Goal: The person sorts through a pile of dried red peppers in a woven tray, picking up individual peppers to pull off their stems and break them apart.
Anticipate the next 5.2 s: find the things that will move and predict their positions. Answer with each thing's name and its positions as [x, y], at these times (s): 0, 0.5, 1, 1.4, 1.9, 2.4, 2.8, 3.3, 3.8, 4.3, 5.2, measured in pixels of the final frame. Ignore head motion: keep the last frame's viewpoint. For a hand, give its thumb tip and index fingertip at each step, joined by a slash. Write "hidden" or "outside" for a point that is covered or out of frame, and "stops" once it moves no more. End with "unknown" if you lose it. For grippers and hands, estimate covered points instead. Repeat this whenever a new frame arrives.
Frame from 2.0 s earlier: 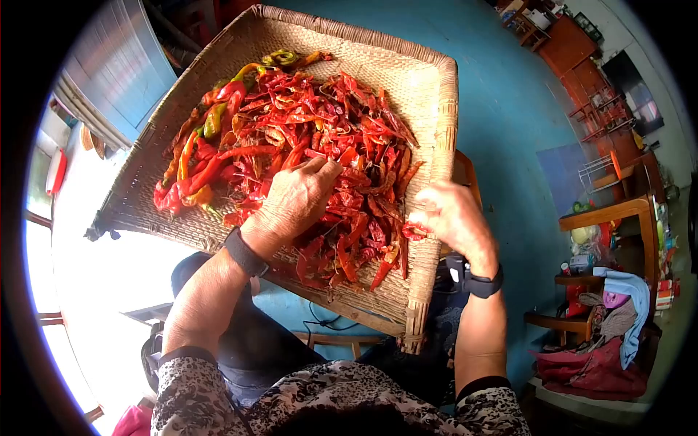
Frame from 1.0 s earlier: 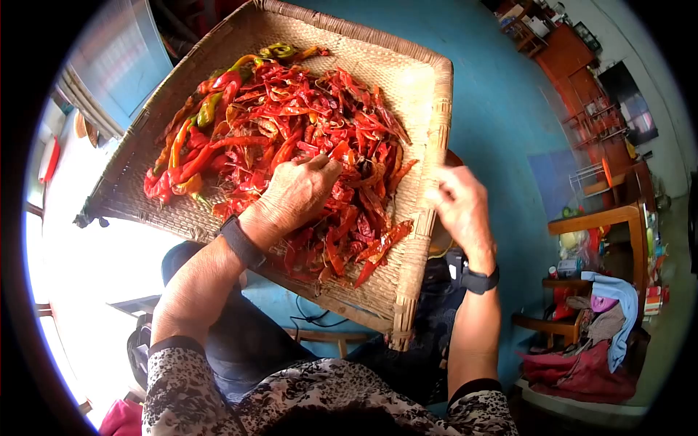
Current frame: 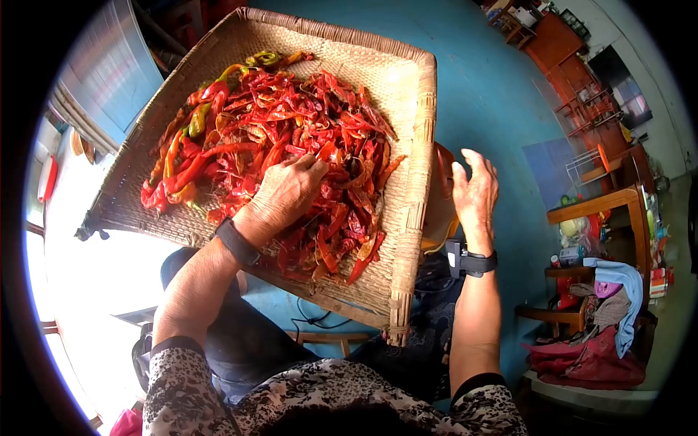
dried red pepper: hidden [358, 193] [449, 145] hidden hidden hidden hidden hidden hidden hidden hidden
dried red pepper: hidden hidden hidden hidden [368, 155] [454, 145] hidden hidden hidden hidden hidden
dried orange-red pepper: hidden hidden hidden hidden hidden hidden hidden [356, 186] [456, 157] hidden hidden
left hand: [318, 175]/[317, 167] [312, 182]/[314, 176] stops
right hand: [460, 159]/[467, 147] [375, 189]/[369, 179] [439, 150]/[434, 158] [412, 171]/[414, 159] [363, 180]/[359, 175] [468, 151]/[469, 148] [375, 189]/[377, 184] [359, 193]/[369, 187] [459, 156]/[461, 161] [433, 153]/[441, 137] [325, 151]/[310, 129]

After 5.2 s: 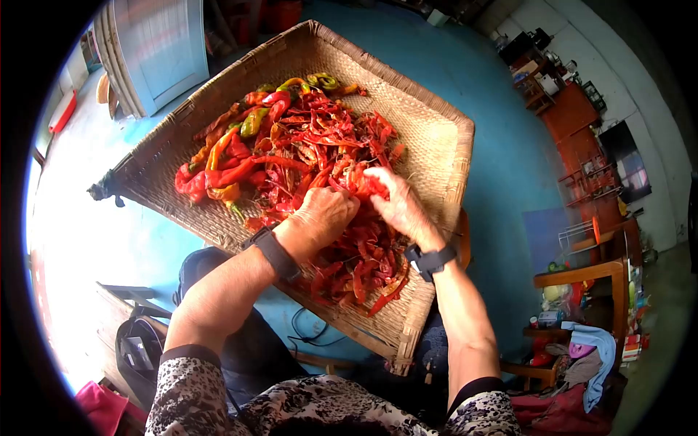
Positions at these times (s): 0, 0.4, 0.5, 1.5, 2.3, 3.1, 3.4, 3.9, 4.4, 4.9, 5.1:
long curved red pepper: [366, 183] [385, 216] [399, 212] hidden hidden hidden hidden hidden hidden hidden hidden
dark red dried pepper: hidden hidden hidden hidden [406, 211] [495, 215] hidden hidden hidden hidden hidden
dried red pepper: hidden hidden hidden hidden hidden hidden hidden [400, 225] [454, 210] hidden hidden
left hand: [340, 211]/[341, 205] [336, 210]/[336, 207] [339, 212]/[341, 210] [350, 202]/[371, 188] [346, 213]/[356, 208] [376, 224]/[397, 205] [365, 238]/[377, 223] [342, 213]/[344, 211] [359, 235]/[370, 223] [370, 220]/[378, 211] [377, 225]/[383, 216]
right hand: [375, 193]/[367, 169] [404, 210]/[404, 203] [447, 200]/[438, 194] [395, 223]/[403, 227] [413, 223]/[412, 212] [479, 224]/[479, 222] [455, 225]/[456, 214] [405, 231]/[402, 217] [456, 220]/[457, 214] [454, 222]/[460, 209] [395, 234]/[401, 224]

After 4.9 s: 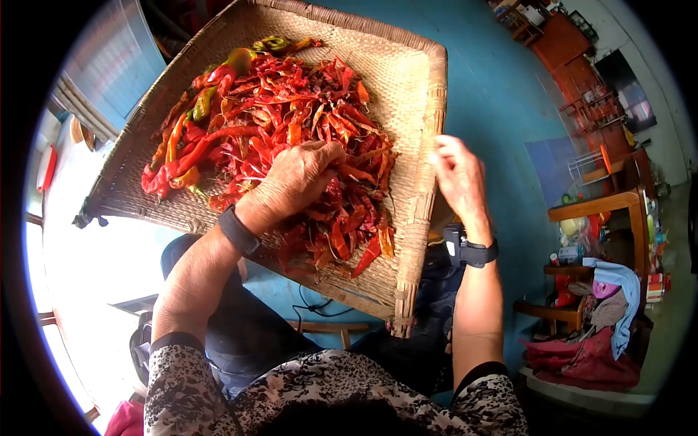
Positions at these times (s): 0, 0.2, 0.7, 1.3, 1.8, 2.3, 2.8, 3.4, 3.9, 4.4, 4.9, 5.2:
dried red pepper: [354, 172] [361, 173] [445, 126] hidden hidden hidden hidden hidden hidden hidden hidden hidden
dried red pepper: hidden hidden hidden [357, 172] [459, 129] hidden hidden hidden hidden hidden hidden hidden
broad dried red pepper: hidden hidden hidden hidden hidden hidden [387, 163] [413, 145] [470, 157] [464, 168] hidden hidden
thin dried orange pepper: hidden hidden hidden hidden hidden hidden hidden [463, 141] [509, 159] [484, 154] [482, 146] hidden
left hand: [331, 168]/[337, 155] [337, 171]/[341, 159] [321, 159]/[326, 142] [339, 161]/[345, 154] [326, 189]/[345, 178] [329, 169]/[334, 161] [320, 164]/[324, 155] [337, 167]/[342, 160] [335, 169]/[339, 161] [334, 169]/[336, 162] [329, 168]/[334, 158] [346, 160]/[347, 152]
right hand: [432, 153]/[437, 137] [362, 177]/[367, 164] [441, 131]/[446, 145] [376, 180]/[384, 182] [458, 150]/[460, 158] [395, 166]/[386, 151] [378, 170]/[383, 164] [446, 152]/[451, 150] [493, 161]/[495, 162] [471, 154]/[475, 160] [472, 153]/[475, 146] [437, 149]/[442, 133]

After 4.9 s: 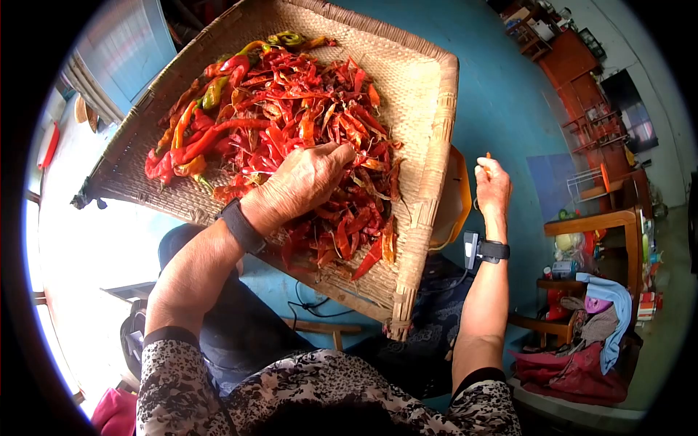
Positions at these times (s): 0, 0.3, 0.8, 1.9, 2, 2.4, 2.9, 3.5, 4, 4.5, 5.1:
dried red pepper: [369, 162] [366, 162] [456, 132] hidden hidden hidden hidden hidden hidden hidden hidden
dried orange-red pepper: hidden hidden hidden [359, 161] [366, 158] [355, 174] [466, 160] hidden hidden hidden hidden
small dried red pepper: hidden hidden hidden [346, 128] [344, 122] [370, 148] [360, 149] [409, 140] hidden hidden hidden
left hand: [338, 167]/[345, 158] [358, 161]/[359, 154] [368, 229]/[382, 196] [331, 126]/[334, 126] [330, 123]/[333, 123] [356, 150]/[359, 145] [345, 138]/[345, 141] [354, 179]/[356, 161] [351, 202]/[352, 190] [350, 193]/[351, 188] [368, 240]/[379, 220]
right hand: [477, 163]/[480, 157] [445, 157]/[452, 142] [455, 149]/[458, 159] [374, 187]/[371, 177] [386, 180]/[384, 174] [378, 176]/[382, 173] [467, 175]/[472, 173] [418, 154]/[420, 155] [449, 163]/[454, 147] [370, 173]/[364, 163] [403, 199]/[396, 182]

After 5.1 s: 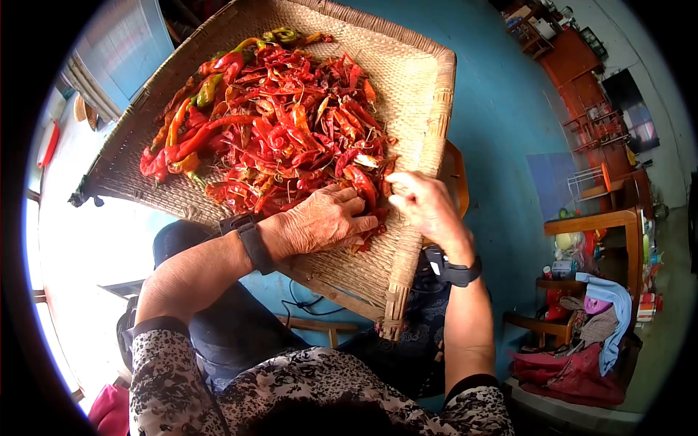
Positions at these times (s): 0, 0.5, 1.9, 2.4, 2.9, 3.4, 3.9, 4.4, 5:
dried red pepper: [362, 183] [361, 158] hidden hidden hidden hidden hidden hidden hidden
dried red pepper: hidden hidden hidden [368, 184] [474, 153] hidden hidden hidden hidden
thin dried red pepper: hidden hidden hidden hidden hidden [362, 173] [461, 146] hidden hidden
dried red pepper: hidden hidden hidden hidden hidden hidden hidden [365, 174] [389, 177]
left hand: [359, 237]/[371, 217] [345, 228]/[351, 219] [321, 159]/[330, 131] [315, 162]/[316, 157] [329, 162]/[330, 154] [346, 170]/[349, 163] [339, 177]/[347, 163] [336, 199]/[336, 187] [316, 179]/[324, 172]
right hand: [395, 196]/[389, 179] [370, 180]/[363, 175] [465, 157]/[471, 148] [368, 171]/[369, 170] [494, 155]/[490, 160] [365, 187]/[372, 177] [462, 154]/[465, 158] [367, 178]/[363, 154] [390, 164]/[392, 142]

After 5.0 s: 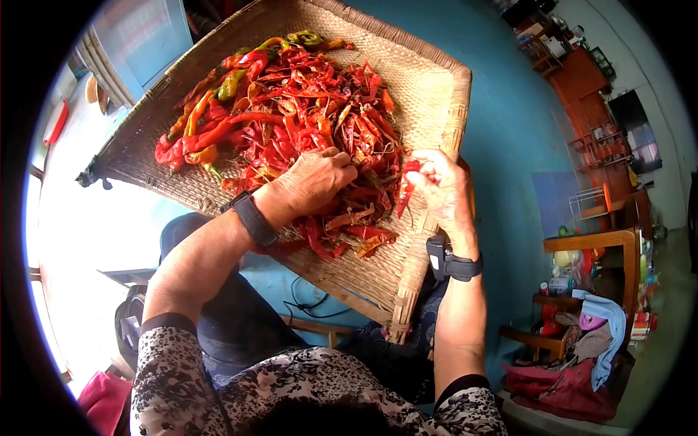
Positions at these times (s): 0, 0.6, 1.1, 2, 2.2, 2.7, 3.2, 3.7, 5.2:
dried red pepper: hidden hidden [351, 186] [478, 181] hidden hidden hidden hidden hidden
dried red pepper: hidden hidden hidden [374, 177] [380, 183] [446, 143] hidden hidden hidden
dried red pepper: hidden hidden hidden hidden hidden hidden [381, 190] [378, 162] hidden
left hand: [335, 182]/[343, 176] [335, 174]/[348, 161] [364, 161]/[370, 150] [359, 165]/[369, 160] [367, 170]/[375, 165] [367, 210]/[368, 178] [360, 178]/[365, 170] [356, 143]/[361, 136] [317, 157]/[336, 143]
right hand: [408, 174]/[412, 153] [447, 172]/[451, 154] [357, 176]/[364, 167] [484, 178]/[490, 163] [407, 190]/[413, 170] [445, 150]/[445, 156] [414, 179]/[417, 157] [396, 155]/[399, 152] [470, 181]/[484, 170]

